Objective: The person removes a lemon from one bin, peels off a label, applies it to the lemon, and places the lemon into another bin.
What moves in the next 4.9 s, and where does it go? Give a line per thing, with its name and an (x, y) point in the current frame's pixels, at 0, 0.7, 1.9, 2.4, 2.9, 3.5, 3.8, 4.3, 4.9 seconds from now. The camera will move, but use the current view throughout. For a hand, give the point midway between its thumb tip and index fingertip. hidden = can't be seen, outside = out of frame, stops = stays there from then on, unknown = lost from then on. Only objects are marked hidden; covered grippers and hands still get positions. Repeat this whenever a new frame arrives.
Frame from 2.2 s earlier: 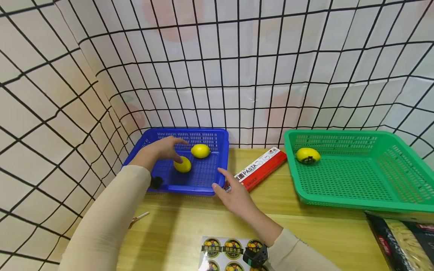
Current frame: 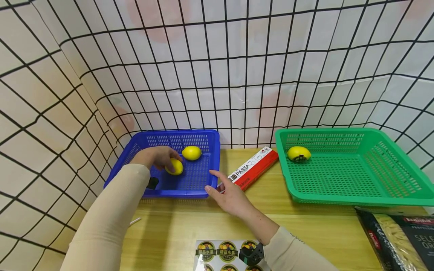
yellow lemon: (174, 166) (177, 161) (186, 180) (186, 191) (198, 214) (220, 227) (234, 221) (245, 221) (250, 216)
left hand: (182, 167) (184, 161) (193, 181) (195, 194) (207, 215) (226, 221) (242, 213) (249, 212) (249, 202)
right hand: (211, 178) (211, 179) (211, 178) (212, 178) (231, 203) (251, 237) (254, 242) (253, 246) (253, 247)

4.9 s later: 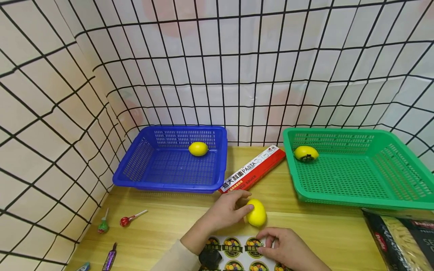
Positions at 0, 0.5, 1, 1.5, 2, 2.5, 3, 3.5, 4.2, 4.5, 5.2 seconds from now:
yellow lemon: (256, 213) (267, 218) stops
round black and gold fruit sticker: (254, 248) (254, 248) (254, 248) (254, 247) (254, 248) (256, 248) (256, 246) (254, 240) (260, 221) (261, 222) (270, 215)
left hand: (255, 200) (246, 239) (245, 247) (248, 246) (247, 244) (247, 245) (255, 240) (256, 234) (254, 222) (261, 212) (268, 206)
right hand: (258, 244) (259, 245) (257, 243) (258, 242) (260, 242) (264, 241) (264, 241) (264, 236) (268, 225) (270, 224) (278, 215)

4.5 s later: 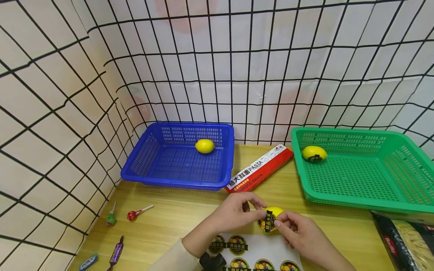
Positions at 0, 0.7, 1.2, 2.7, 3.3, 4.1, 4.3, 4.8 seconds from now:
yellow lemon: (273, 217) (273, 217) (273, 217) (273, 217) (273, 217) (274, 220) (274, 214) (278, 195)
round black and gold fruit sticker: (269, 221) (277, 215) (278, 213) (276, 214) (276, 214) (275, 215) (275, 214) (276, 199)
left hand: (268, 211) (275, 205) (274, 206) (272, 208) (272, 208) (273, 212) (272, 210) (272, 198)
right hand: (277, 223) (285, 214) (286, 209) (284, 210) (283, 210) (281, 209) (283, 203) (287, 200)

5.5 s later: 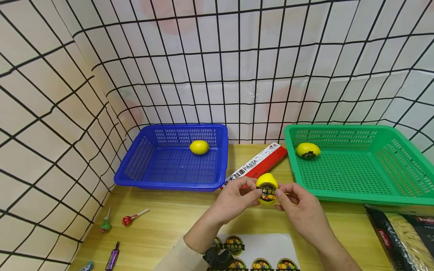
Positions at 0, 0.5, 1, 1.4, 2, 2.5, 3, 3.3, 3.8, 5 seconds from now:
yellow lemon: (267, 189) (265, 188) (270, 188) (268, 190) (270, 194) (262, 193) (262, 195) (263, 195) (266, 198) (270, 195)
left hand: (263, 193) (266, 185) (268, 187) (268, 185) (270, 187) (271, 188) (261, 184) (255, 182) (273, 197) (271, 193)
right hand: (277, 190) (275, 186) (273, 181) (278, 178) (274, 183) (277, 184) (276, 188) (267, 185) (271, 190) (273, 191)

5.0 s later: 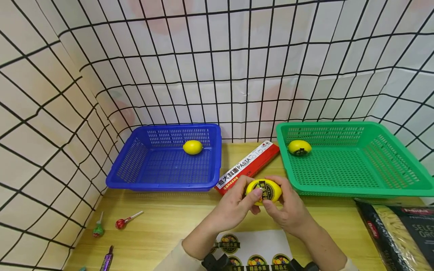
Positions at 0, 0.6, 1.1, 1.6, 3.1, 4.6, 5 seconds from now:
yellow lemon: (264, 192) (280, 195) (286, 182) (317, 169) (317, 161) stops
round black and gold fruit sticker: (264, 192) (269, 195) (278, 184) (313, 172) hidden (312, 159) (312, 159)
left hand: (264, 190) (269, 193) (275, 179) (311, 165) (312, 160) (201, 141) (202, 135)
right hand: (266, 189) (289, 194) (339, 191) (360, 183) (357, 182) (258, 183) (227, 175)

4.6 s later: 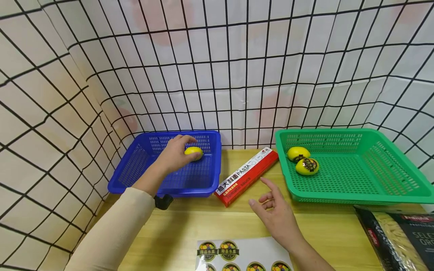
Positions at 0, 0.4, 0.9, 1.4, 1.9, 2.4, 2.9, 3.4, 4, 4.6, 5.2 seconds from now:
yellow lemon: (194, 154) (194, 154) (194, 154) (194, 153) (195, 153) (196, 153) (196, 153) (193, 144) (190, 152) (191, 175) (201, 180)
left hand: (201, 147) (202, 140) (201, 146) (200, 149) (201, 151) (202, 154) (201, 154) (197, 145) (197, 150) (199, 170) (209, 172)
right hand: (257, 188) (226, 180) (213, 174) (213, 175) (213, 175) (213, 176) (213, 175) (213, 176) (213, 176) (213, 176) (223, 182)

